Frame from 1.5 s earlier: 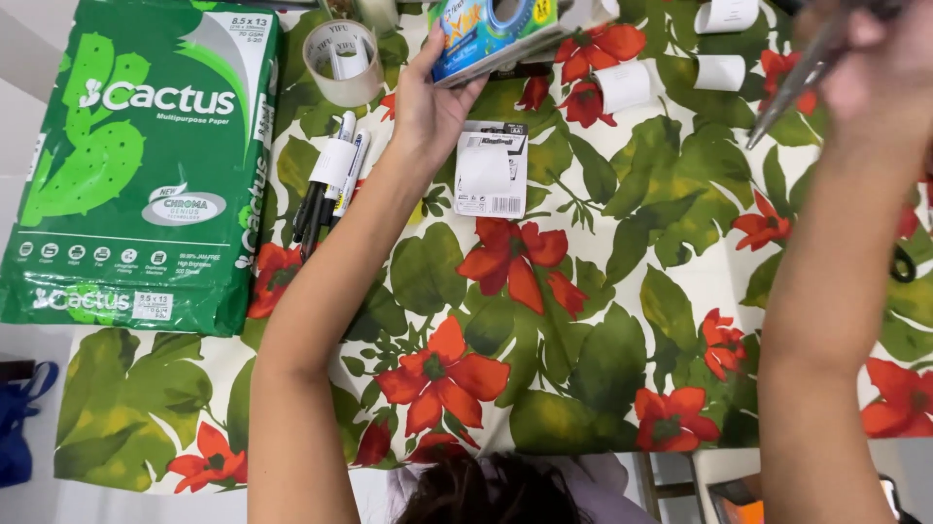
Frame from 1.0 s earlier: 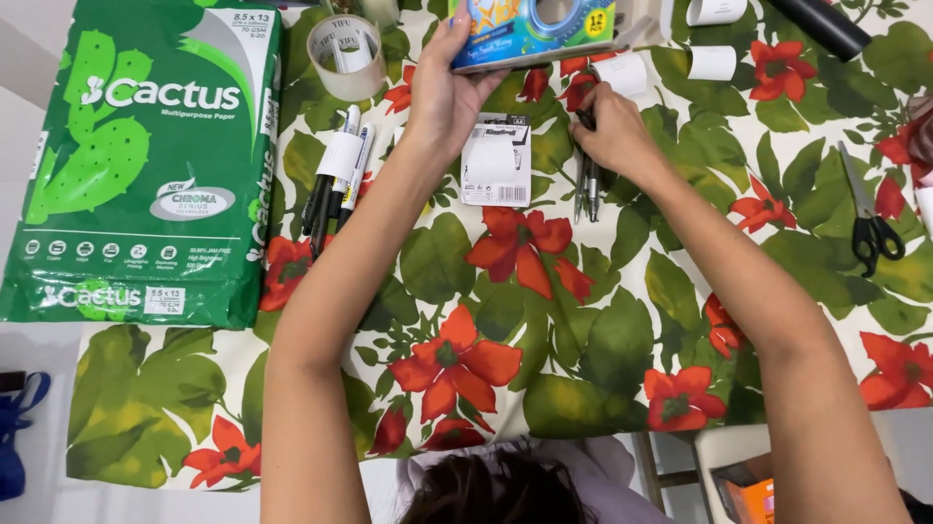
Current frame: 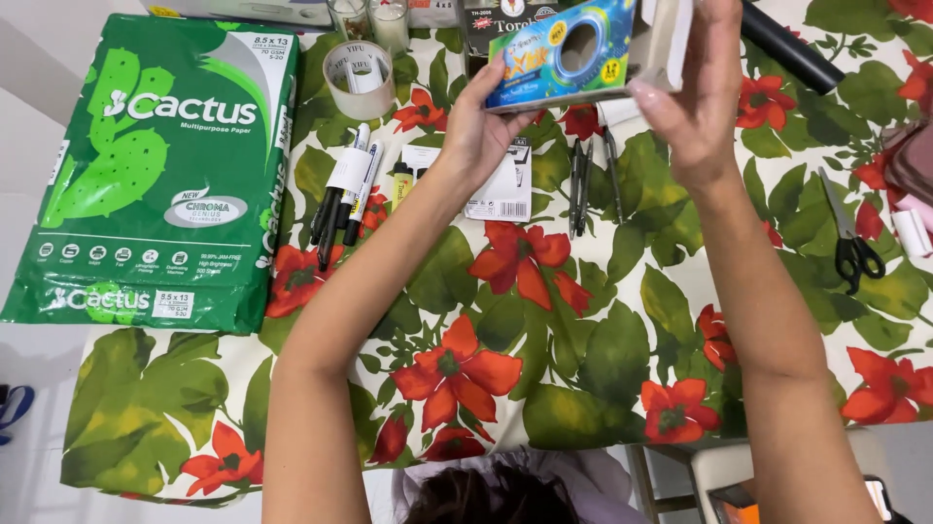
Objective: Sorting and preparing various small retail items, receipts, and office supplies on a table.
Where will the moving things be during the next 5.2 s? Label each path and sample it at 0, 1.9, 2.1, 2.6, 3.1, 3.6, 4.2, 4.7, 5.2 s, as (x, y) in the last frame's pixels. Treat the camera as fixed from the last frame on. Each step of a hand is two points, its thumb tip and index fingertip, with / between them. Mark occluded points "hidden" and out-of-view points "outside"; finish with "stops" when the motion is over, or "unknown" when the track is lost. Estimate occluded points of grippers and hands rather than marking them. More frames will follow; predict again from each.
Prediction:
white paper receipt: (618, 112) (618, 112) (618, 112) (618, 112) (618, 112) (623, 91) (648, 61) (640, 105) (621, 145)
left hand: (505, 65)/(518, 58) (571, 77)/(570, 5) (575, 80)/(585, 17) (596, 86)/(628, 73) (603, 109)/(631, 102) (610, 112)/(632, 112) (591, 92)/(597, 75) (602, 143)/(605, 121) (560, 189)/(585, 154)

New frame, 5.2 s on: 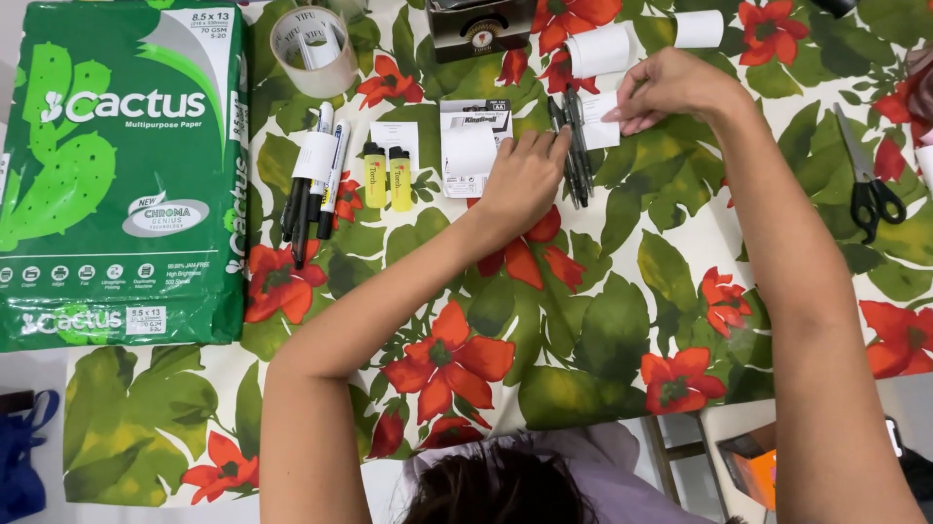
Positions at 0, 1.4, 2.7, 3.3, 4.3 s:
white paper receipt: (599, 52) (618, 40) (608, 45) outside outside
left hand: (539, 168)/(563, 127) (554, 148)/(561, 132) (586, 94)/(588, 33) (582, 65)/outside (559, 81)/(588, 71)
right hand: (607, 121)/(620, 114) (637, 37)/(660, 2) (657, 35)/(675, 22) outside (614, 47)/(632, 37)

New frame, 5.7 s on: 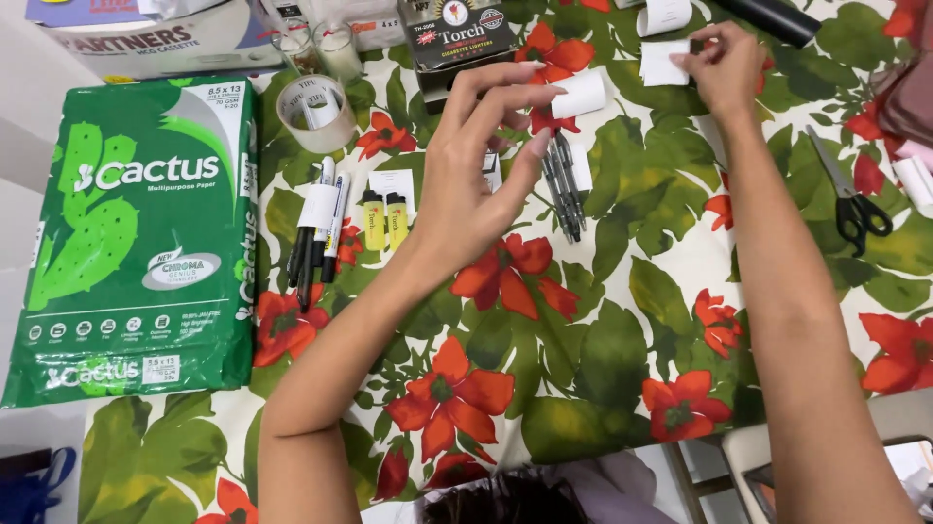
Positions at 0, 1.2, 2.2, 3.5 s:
white paper receipt: (665, 63) hidden hidden (627, 81)
white paper receipt: (579, 95) (582, 75) (534, 101) (507, 293)
left hand: (540, 137)/(554, 100) (528, 131)/(543, 125) (539, 139)/(537, 108) (400, 93)/(374, 78)
right hand: (674, 55)/(692, 42) (597, 71)/(609, 55) (593, 107)/(603, 70) (493, 55)/(526, 90)

